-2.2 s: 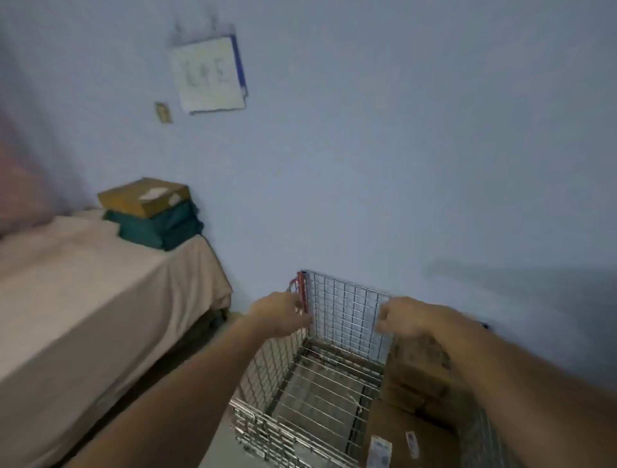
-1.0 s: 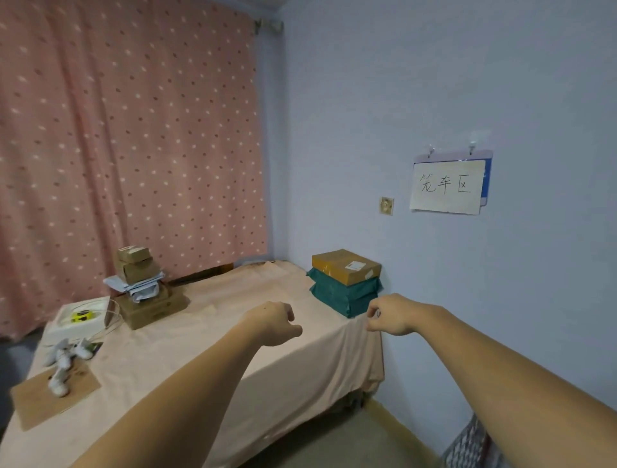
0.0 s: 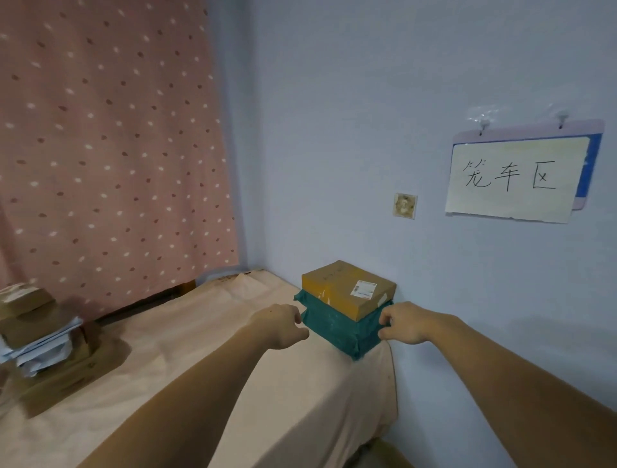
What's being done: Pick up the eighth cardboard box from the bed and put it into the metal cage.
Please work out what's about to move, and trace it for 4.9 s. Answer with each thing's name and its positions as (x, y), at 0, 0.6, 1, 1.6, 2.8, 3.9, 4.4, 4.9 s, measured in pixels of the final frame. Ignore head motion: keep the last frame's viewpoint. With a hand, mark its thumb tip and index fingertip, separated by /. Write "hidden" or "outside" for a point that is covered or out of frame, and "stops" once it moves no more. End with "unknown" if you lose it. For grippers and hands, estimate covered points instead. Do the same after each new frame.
flat cardboard box with yellow tape: (348, 288) (348, 288) (347, 289) (348, 288) (566, 408) hidden hidden hidden
left hand: (307, 328)/(297, 320) (311, 288)/(305, 287) (321, 262)/(310, 266) (318, 263)/(313, 271) (488, 324)/(490, 343) unknown
right hand: (379, 333)/(384, 330) (366, 291)/(367, 293) (370, 282)/(376, 290) (365, 279)/(375, 291) outside unknown

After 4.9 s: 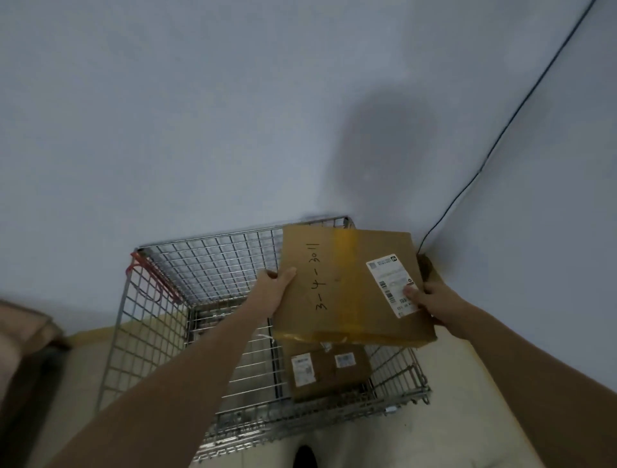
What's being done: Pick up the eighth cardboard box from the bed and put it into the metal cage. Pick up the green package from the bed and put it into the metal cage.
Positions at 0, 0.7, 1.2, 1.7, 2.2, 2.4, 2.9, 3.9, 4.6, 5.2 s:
flat cardboard box with yellow tape: (349, 284) (314, 356) (325, 358) (325, 354) (321, 348) stops
left hand: (295, 266)/(282, 274) (280, 338)/(274, 344) (292, 342)/(286, 346) (294, 337)/(285, 335) (250, 277)/(237, 281) (175, 282)/(158, 288) unknown
right hand: (401, 288)/(402, 293) (354, 329)/(353, 334) (355, 342)/(359, 334) (348, 340)/(349, 324) (315, 259)/(329, 262) (255, 241)/(259, 236) outside unknown

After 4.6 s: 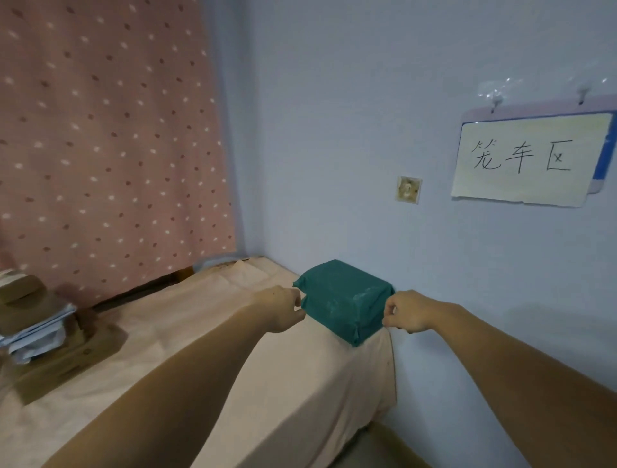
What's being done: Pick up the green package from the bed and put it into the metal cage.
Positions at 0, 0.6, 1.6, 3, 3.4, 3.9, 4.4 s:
plain green plastic package: (344, 291) (344, 291) (347, 298) (412, 338) outside outside hidden
left hand: (304, 308)/(293, 301) (307, 272)/(302, 272) (321, 266)/(319, 280) (366, 289)/(368, 308) (470, 395)/(472, 417) outside unknown
right hand: (384, 321)/(391, 324) (363, 277)/(373, 282) (361, 281)/(373, 306) (454, 344)/(451, 360) outside unknown

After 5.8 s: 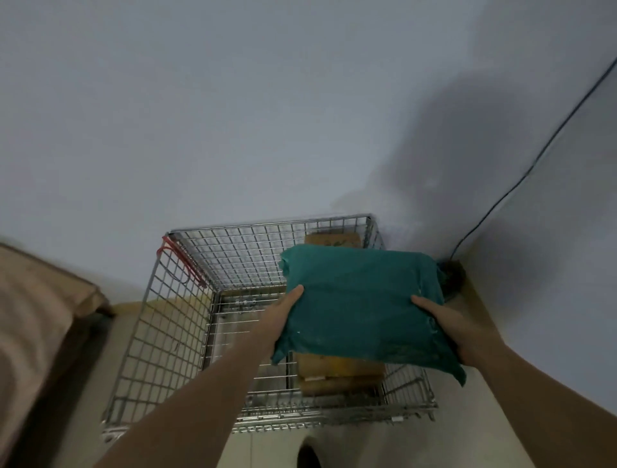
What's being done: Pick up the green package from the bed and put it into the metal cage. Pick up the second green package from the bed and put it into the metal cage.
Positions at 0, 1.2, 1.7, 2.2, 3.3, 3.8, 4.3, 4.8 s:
plain green plastic package: (362, 305) (335, 329) (309, 350) stops
left hand: (307, 287)/(306, 300) (307, 329)/(303, 333) (277, 288)/(272, 287) outside outside outside outside outside
right hand: (407, 297)/(405, 302) (366, 324)/(373, 318) (343, 272)/(353, 280) (134, 270)/(143, 252) outside outside outside outside

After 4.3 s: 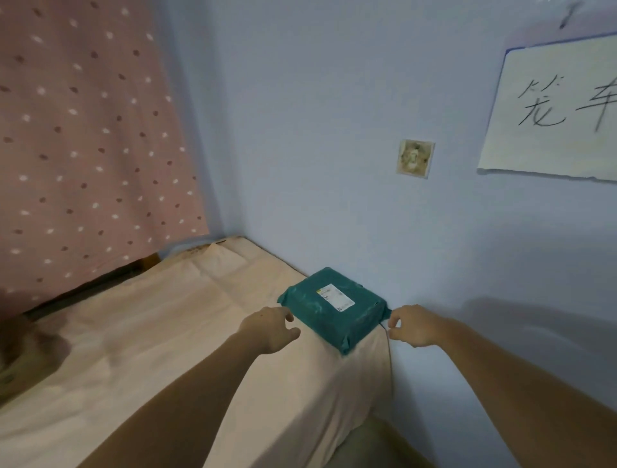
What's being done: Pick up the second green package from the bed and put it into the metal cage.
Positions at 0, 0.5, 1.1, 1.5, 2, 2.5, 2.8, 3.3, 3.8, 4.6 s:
green plastic package with white label: (335, 306) (335, 306) (339, 321) (342, 320) (400, 326) (581, 432) outside hidden hidden hidden
left hand: (299, 329)/(291, 319) (305, 293)/(297, 293) (308, 282)/(302, 291) (308, 283)/(305, 291) (356, 284)/(358, 301) (489, 336)/(493, 357) outside unknown
right hand: (390, 330)/(396, 332) (363, 311)/(368, 312) (353, 308)/(355, 325) (358, 308)/(358, 320) (437, 321)/(435, 335) outside unknown

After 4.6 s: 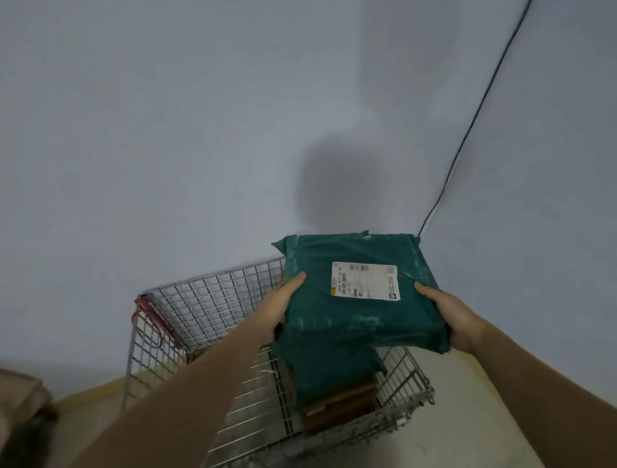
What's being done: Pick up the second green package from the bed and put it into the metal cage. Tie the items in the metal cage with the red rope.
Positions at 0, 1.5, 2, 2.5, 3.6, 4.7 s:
green plastic package with white label: (362, 290) (332, 354) (327, 348) stops
left hand: (311, 274)/(308, 283) (307, 346)/(297, 348) (254, 283)/(242, 282) (149, 323)/(114, 312) outside (127, 314)/(129, 308)
right hand: (410, 283)/(406, 287) (364, 334)/(365, 322) (349, 279)/(352, 278) (280, 261)/(280, 249) (96, 317)/(112, 308) (141, 308)/(144, 303)

